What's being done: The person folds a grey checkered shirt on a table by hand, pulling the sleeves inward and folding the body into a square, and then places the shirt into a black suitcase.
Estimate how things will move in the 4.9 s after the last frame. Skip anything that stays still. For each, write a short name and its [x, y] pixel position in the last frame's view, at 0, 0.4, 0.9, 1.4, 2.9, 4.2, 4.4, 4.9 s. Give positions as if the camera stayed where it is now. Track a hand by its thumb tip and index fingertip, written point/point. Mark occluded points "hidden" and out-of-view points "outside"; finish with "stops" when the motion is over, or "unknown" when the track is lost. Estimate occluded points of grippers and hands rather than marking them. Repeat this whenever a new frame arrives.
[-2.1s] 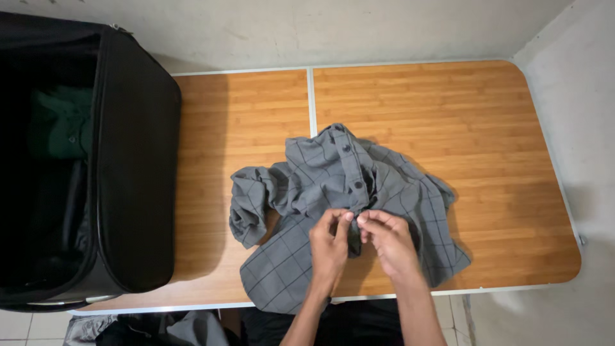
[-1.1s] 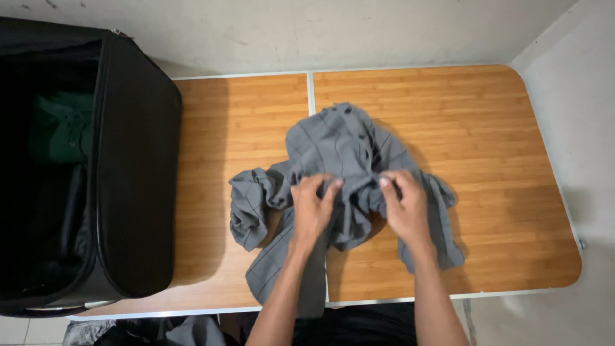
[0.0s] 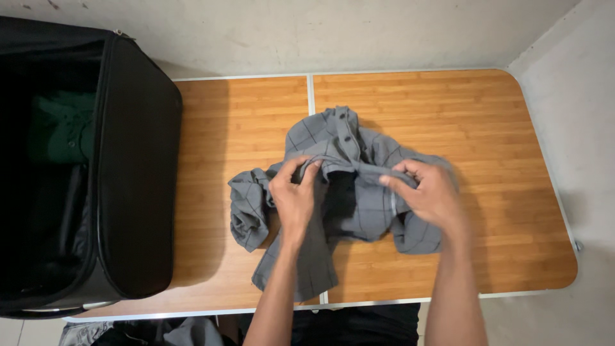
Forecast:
grey checkered shirt: [344, 183] [346, 187] [347, 186] [348, 187] [355, 194] stops
left hand: [316, 162]/[310, 159] [364, 216]/[340, 208] [359, 209]/[357, 199] [383, 232]/[376, 208] [360, 222]/[357, 216] [356, 217]/[355, 218] [359, 216]/[357, 217] [361, 217]/[359, 217]
right hand: [387, 182]/[396, 182] [390, 180]/[391, 188] [401, 179]/[403, 175] [412, 161]/[415, 165] [370, 220]/[370, 215] [377, 216]/[373, 213] [375, 217]/[372, 213] [377, 216]/[370, 216]

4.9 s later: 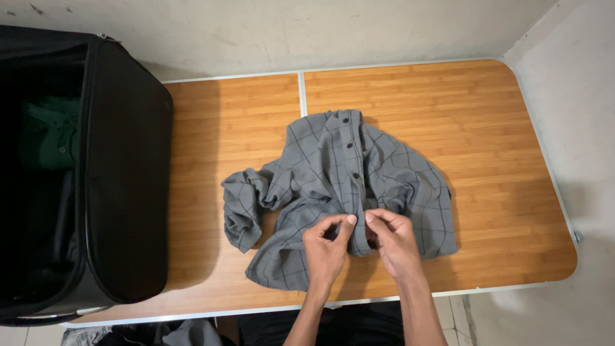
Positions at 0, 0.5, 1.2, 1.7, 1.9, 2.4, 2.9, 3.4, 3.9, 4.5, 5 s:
left hand: [352, 219]/[350, 218] [351, 218]/[349, 220] [342, 221]/[341, 220] [346, 216]/[345, 217] [346, 211]/[344, 212] [322, 225]/[300, 210] [316, 233]/[314, 223] [319, 261]/[315, 258] [352, 296]/[351, 289] [346, 285]/[343, 279] [358, 275]/[353, 269]
right hand: [369, 216]/[362, 217] [358, 224]/[361, 218] [349, 223]/[354, 226] [356, 218]/[355, 215] [361, 214]/[358, 211] [382, 216]/[384, 220] [382, 225]/[380, 227] [400, 236]/[399, 236] [374, 249]/[376, 251] [397, 262]/[390, 239] [374, 261]/[375, 257]

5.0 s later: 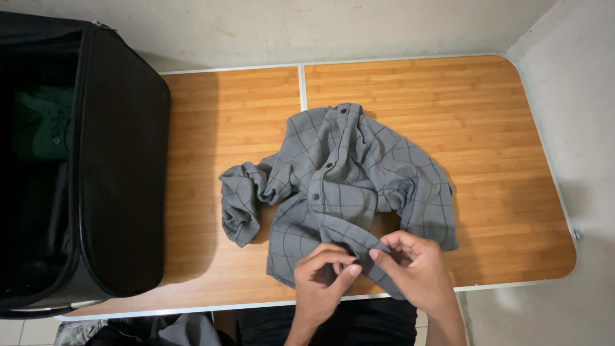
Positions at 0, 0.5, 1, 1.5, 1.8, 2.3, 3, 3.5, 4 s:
left hand: [357, 267]/[353, 260] [362, 258]/[359, 253] [358, 256]/[355, 253] [355, 249]/[352, 247] [345, 242]/[346, 244] [337, 244]/[337, 241] [348, 238]/[347, 238] [320, 216]/[317, 215] [298, 131]/[286, 122]
right hand: [374, 253]/[375, 249] [372, 258]/[366, 251] [376, 255]/[366, 251] [359, 252]/[361, 249] [354, 247]/[356, 245] [366, 245]/[366, 234] [357, 244]/[356, 244] [381, 207]/[382, 205] [372, 143]/[381, 138]

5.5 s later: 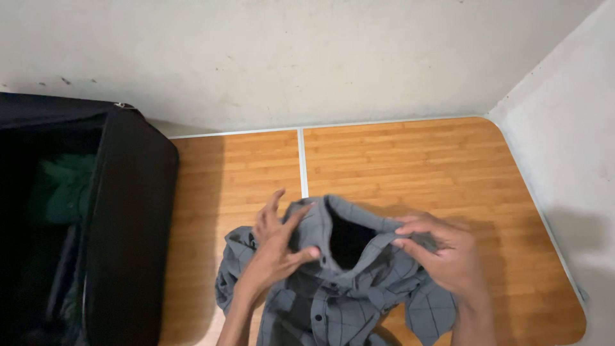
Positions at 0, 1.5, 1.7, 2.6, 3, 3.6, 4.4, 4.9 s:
grey checkered shirt: [336, 288] [340, 267] [343, 264] [391, 162] [395, 143] [408, 187] [413, 194] [377, 217]
left hand: [323, 255]/[311, 209] [302, 176]/[301, 172] [300, 189]/[290, 188] [207, 60]/[213, 37] [165, 11]/outside [287, 67]/[308, 70] [329, 34]/[356, 38] [272, 135]/[279, 139]
right hand: [397, 245]/[399, 232] [359, 235]/[370, 214] [404, 213]/[406, 217] [580, 102]/[606, 105] [600, 69]/outside [529, 179]/[519, 168] [446, 333]/[424, 308] [288, 298]/[291, 286]

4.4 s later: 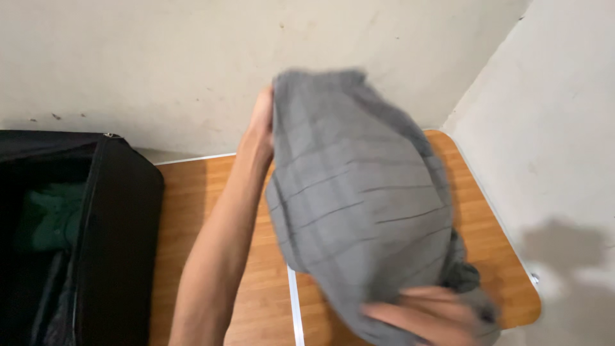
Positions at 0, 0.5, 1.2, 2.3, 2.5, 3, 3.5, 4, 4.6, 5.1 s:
grey checkered shirt: [365, 207] [351, 235] [340, 241] [325, 239] [324, 233] [331, 231] [325, 231] [330, 227] [333, 231] [334, 232]
left hand: [286, 75]/[309, 78] [249, 164]/[256, 168] [272, 242]/[253, 220] [330, 175]/[330, 162] [328, 183]/[328, 166] [327, 174]/[320, 166] [370, 172]/[365, 158] [407, 168]/[403, 156] [404, 149]/[399, 145] [404, 154]/[400, 145]
right hand: [401, 332]/[381, 310] [267, 322]/[270, 309] [395, 221]/[404, 217] [412, 163]/[422, 184] [407, 165]/[404, 168] [423, 154]/[432, 161] [420, 200]/[424, 200] [419, 226]/[430, 210] [448, 300]/[442, 289] [454, 304]/[450, 295]

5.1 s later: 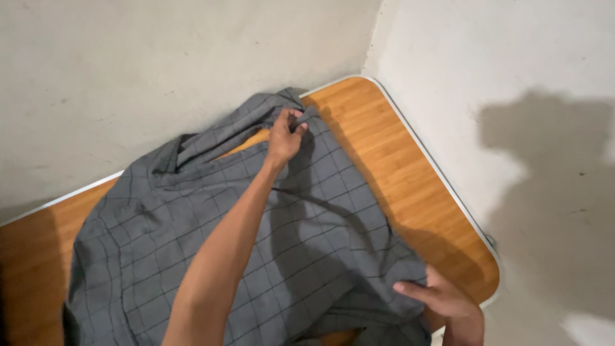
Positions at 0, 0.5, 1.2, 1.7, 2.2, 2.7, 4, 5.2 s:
grey checkered shirt: [242, 252] [252, 254] [253, 271] [253, 274] [245, 277] [240, 280] [242, 284] [242, 272]
left hand: [304, 123]/[297, 113] [341, 312]/[317, 268] outside outside outside outside outside outside
right hand: [398, 288]/[394, 272] [407, 319]/[420, 246] [418, 262]/[432, 230] [409, 283]/[428, 225] [393, 263]/[405, 224] [390, 283]/[401, 252] [349, 268]/[355, 237] [405, 223]/[412, 227]

